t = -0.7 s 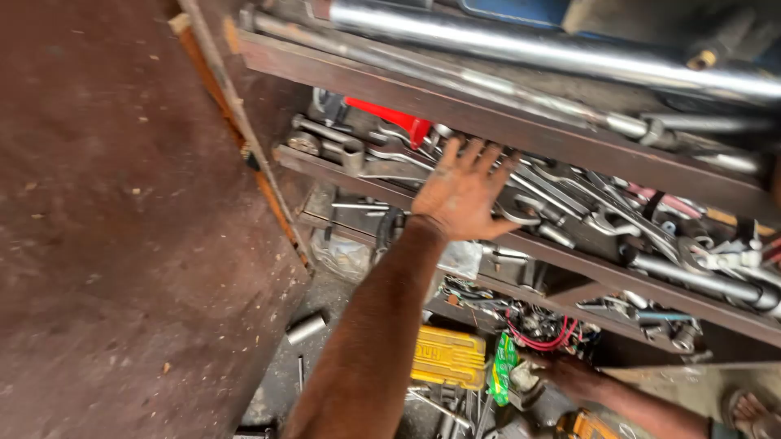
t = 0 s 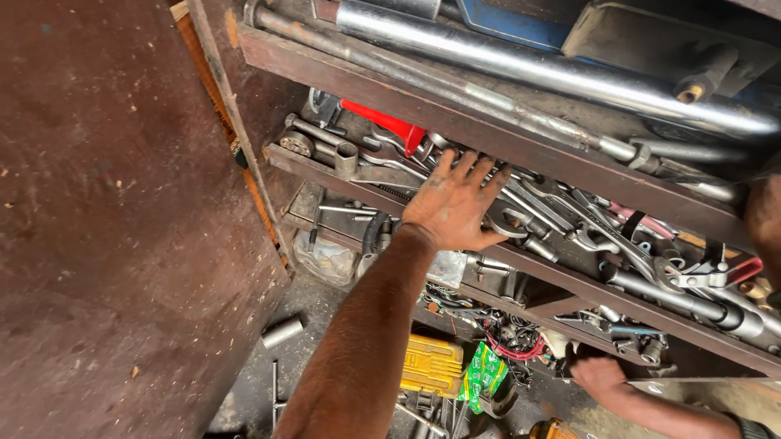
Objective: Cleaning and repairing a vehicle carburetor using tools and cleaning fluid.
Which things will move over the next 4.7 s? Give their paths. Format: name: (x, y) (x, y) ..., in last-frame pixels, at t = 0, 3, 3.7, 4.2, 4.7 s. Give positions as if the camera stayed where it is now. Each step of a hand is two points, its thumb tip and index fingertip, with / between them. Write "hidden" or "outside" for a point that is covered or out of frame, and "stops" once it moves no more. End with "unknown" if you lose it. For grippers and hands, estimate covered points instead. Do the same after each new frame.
right hand: (584, 368)/(585, 368) outside outside outside outside

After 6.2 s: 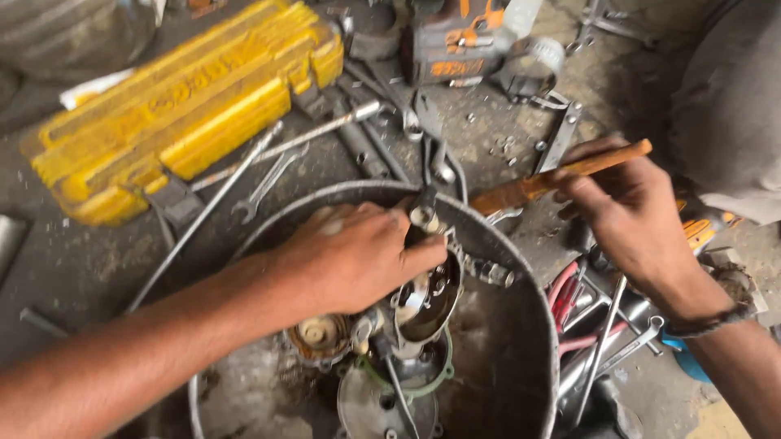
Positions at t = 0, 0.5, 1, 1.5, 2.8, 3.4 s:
wooden-handled paintbrush: (555, 179) (532, 333) (510, 360) (518, 328) (504, 363) (515, 306)
left hand: (413, 262)/(424, 248) (409, 252)/(430, 241) (412, 257)/(433, 246) (415, 255)/(436, 246) (410, 253)/(436, 241) (405, 252)/(435, 236)
right hand: (575, 177)/(568, 169) (537, 356)/(496, 313) (515, 374)/(472, 335) (525, 358)/(487, 333) (499, 367)/(459, 335) (506, 327)/(491, 288)

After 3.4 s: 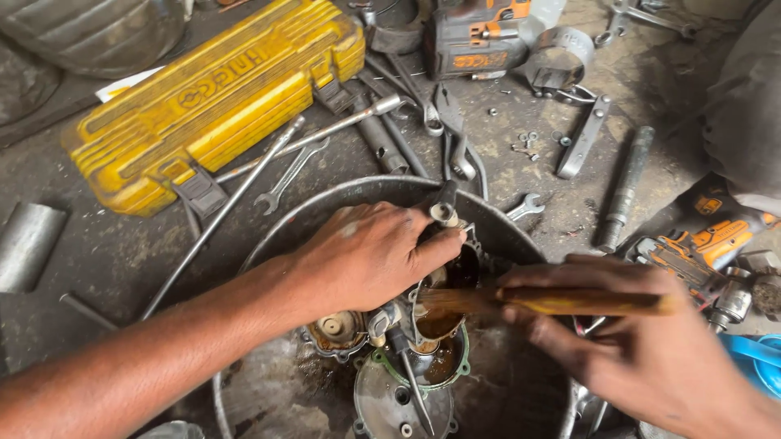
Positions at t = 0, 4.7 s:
wooden-handled paintbrush: (543, 301) (489, 321)
round metal carburetor body: (442, 293) (402, 312)
left hand: (426, 245)/(457, 229) (414, 260)/(395, 272)
right hand: (531, 323)/(516, 283) (728, 266)/(726, 239)

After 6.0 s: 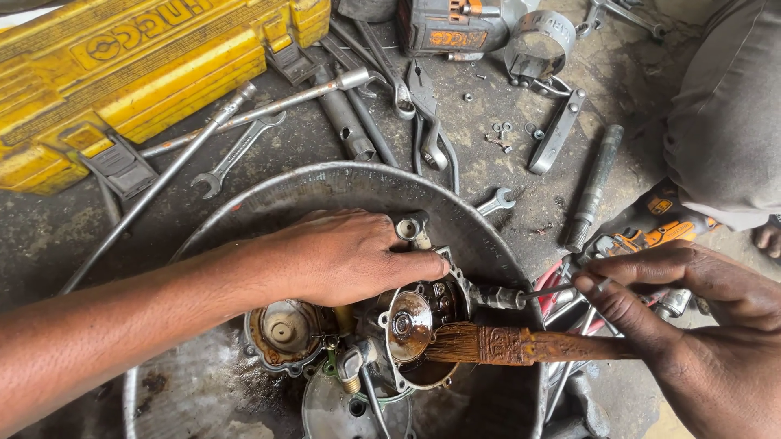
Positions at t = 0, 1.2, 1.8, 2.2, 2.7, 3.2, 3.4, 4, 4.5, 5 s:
round metal carburetor body: (421, 324) (425, 317) (423, 317) (420, 316) (419, 314) (421, 310) (416, 308) (418, 310) (420, 312) (426, 315)
left hand: (435, 269)/(362, 286) (438, 258)/(347, 282) (438, 257)/(348, 279) (436, 256)/(356, 284) (442, 255)/(378, 283) (436, 251)/(372, 280) (438, 251)/(391, 280) (439, 250)/(406, 272) (435, 253)/(412, 267) (443, 256)/(383, 284)
right hand: (593, 287)/(597, 277) (586, 349)/(577, 300) (602, 325)/(581, 279) (601, 328)/(594, 312) (608, 314)/(587, 289) (623, 306)/(592, 278) (609, 292)/(596, 276) (593, 298)/(583, 269) (597, 285)/(601, 205) (597, 276)/(607, 295)

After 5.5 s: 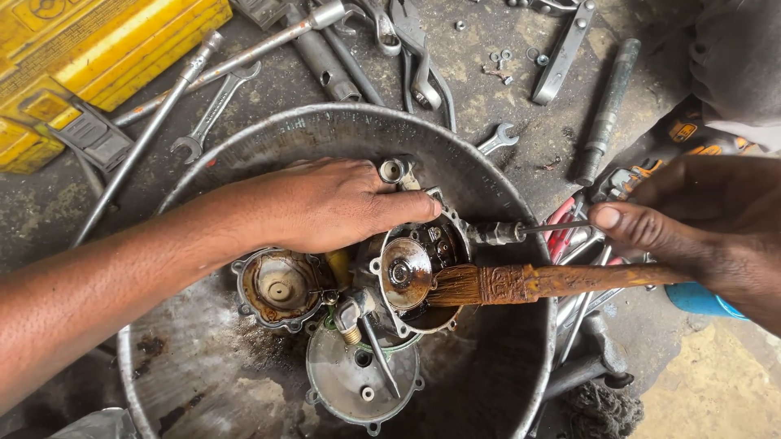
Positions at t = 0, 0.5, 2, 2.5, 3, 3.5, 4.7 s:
L-shaped hex key: (569, 224) (570, 229) (605, 218) (601, 247) (595, 226) (597, 224) (558, 229)
round metal carburetor body: (420, 272) (422, 274) (383, 286) (371, 299) (381, 295) (402, 283) (382, 290)
left hand: (433, 205)/(375, 239) (431, 209)/(362, 249) (386, 221)/(359, 227) (304, 250)/(365, 236) (370, 234)/(347, 251) (408, 218)/(388, 229) (331, 248)/(371, 229)
right hand: (608, 213)/(642, 196) (601, 221)/(596, 223) (654, 250)/(595, 167) (673, 297)/(616, 248) (649, 250)/(622, 204) (615, 233)/(656, 302) (586, 219)/(591, 285)

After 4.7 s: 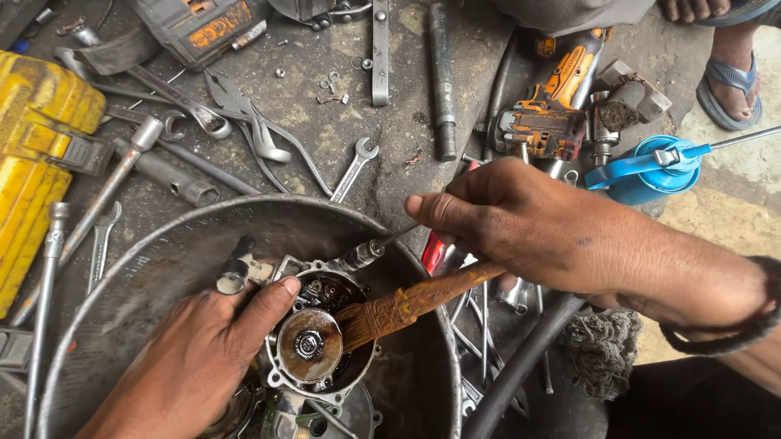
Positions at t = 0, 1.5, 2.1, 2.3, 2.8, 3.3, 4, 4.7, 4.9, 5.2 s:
L-shaped hex key: (412, 227) (422, 221) (417, 220) (425, 222) (431, 211) (426, 207) (420, 206) (410, 219) (407, 220) (429, 222)
round metal carburetor body: (320, 334) (324, 315) (320, 311) (321, 312) (329, 305) (328, 305) (330, 301) (322, 301) (321, 300) (333, 301)
left hand: (252, 324)/(288, 284) (276, 301)/(299, 263) (291, 263)/(291, 278) (294, 264)/(286, 288) (294, 264)/(291, 284) (298, 251)/(292, 289) (289, 271)/(304, 257) (289, 261)/(289, 267) (297, 257)/(290, 255) (297, 261)/(299, 257)
right hand: (426, 209)/(470, 260) (433, 243)/(454, 249) (481, 225)/(447, 196) (490, 232)/(459, 187) (503, 193)/(455, 187) (471, 169)/(508, 169) (453, 196)/(480, 192) (479, 255)/(449, 199) (491, 211)/(438, 194) (478, 189)/(450, 191)

